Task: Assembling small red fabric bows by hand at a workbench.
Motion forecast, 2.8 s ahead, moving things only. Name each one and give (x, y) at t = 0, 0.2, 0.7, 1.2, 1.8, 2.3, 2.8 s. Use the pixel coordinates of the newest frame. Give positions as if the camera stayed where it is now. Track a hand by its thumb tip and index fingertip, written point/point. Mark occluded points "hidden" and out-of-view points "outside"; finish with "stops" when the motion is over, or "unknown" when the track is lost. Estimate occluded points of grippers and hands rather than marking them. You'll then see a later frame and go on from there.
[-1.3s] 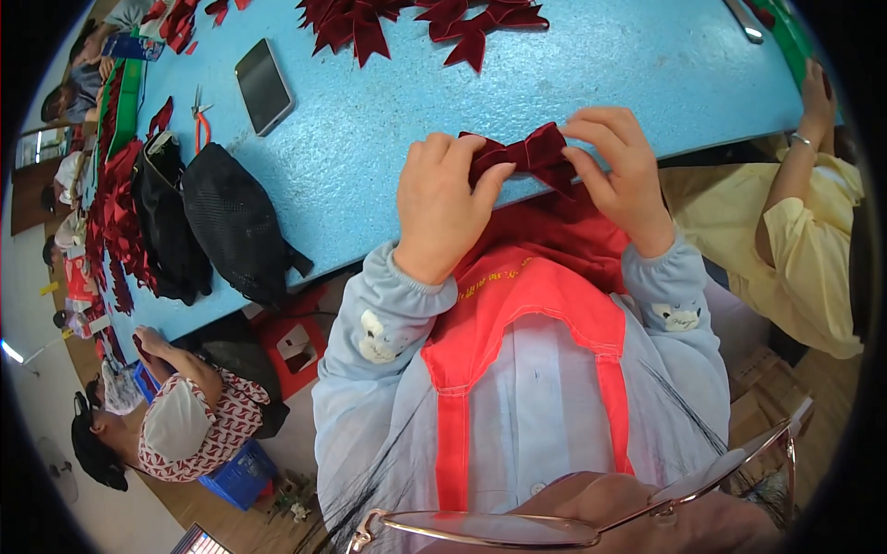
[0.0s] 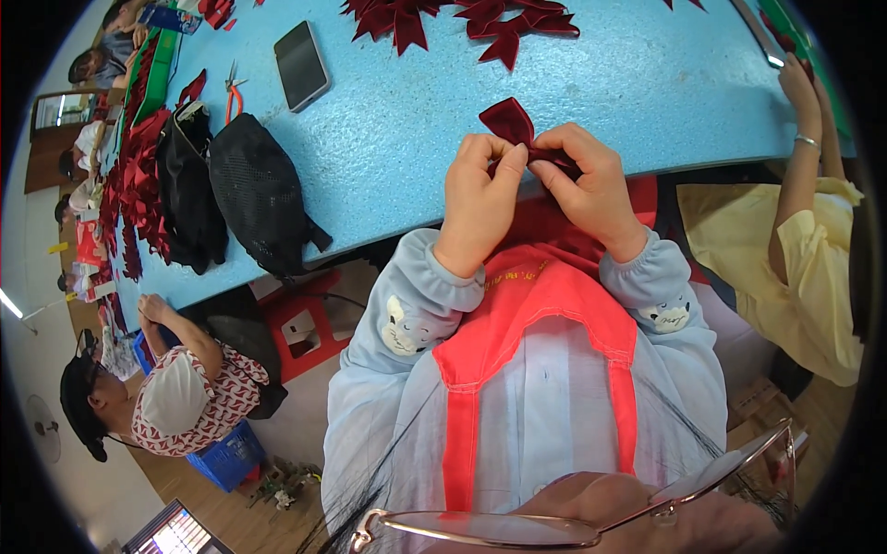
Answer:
dark red velvet bow: (528, 150) (532, 154) (587, 120) (591, 120) (596, 116) (608, 118) (605, 117)
left hand: (522, 155)/(513, 155) (516, 147)/(520, 154) (524, 150)/(520, 120) (580, 176)/(586, 113) (578, 139)/(593, 122) (596, 144)/(604, 127) (592, 146)/(597, 123)
right hand: (545, 165)/(545, 143) (550, 164)/(544, 145) (662, 120)/(664, 103) (650, 171)/(654, 143) (646, 139)/(644, 112) (631, 130)/(628, 110) (634, 127)/(637, 111)

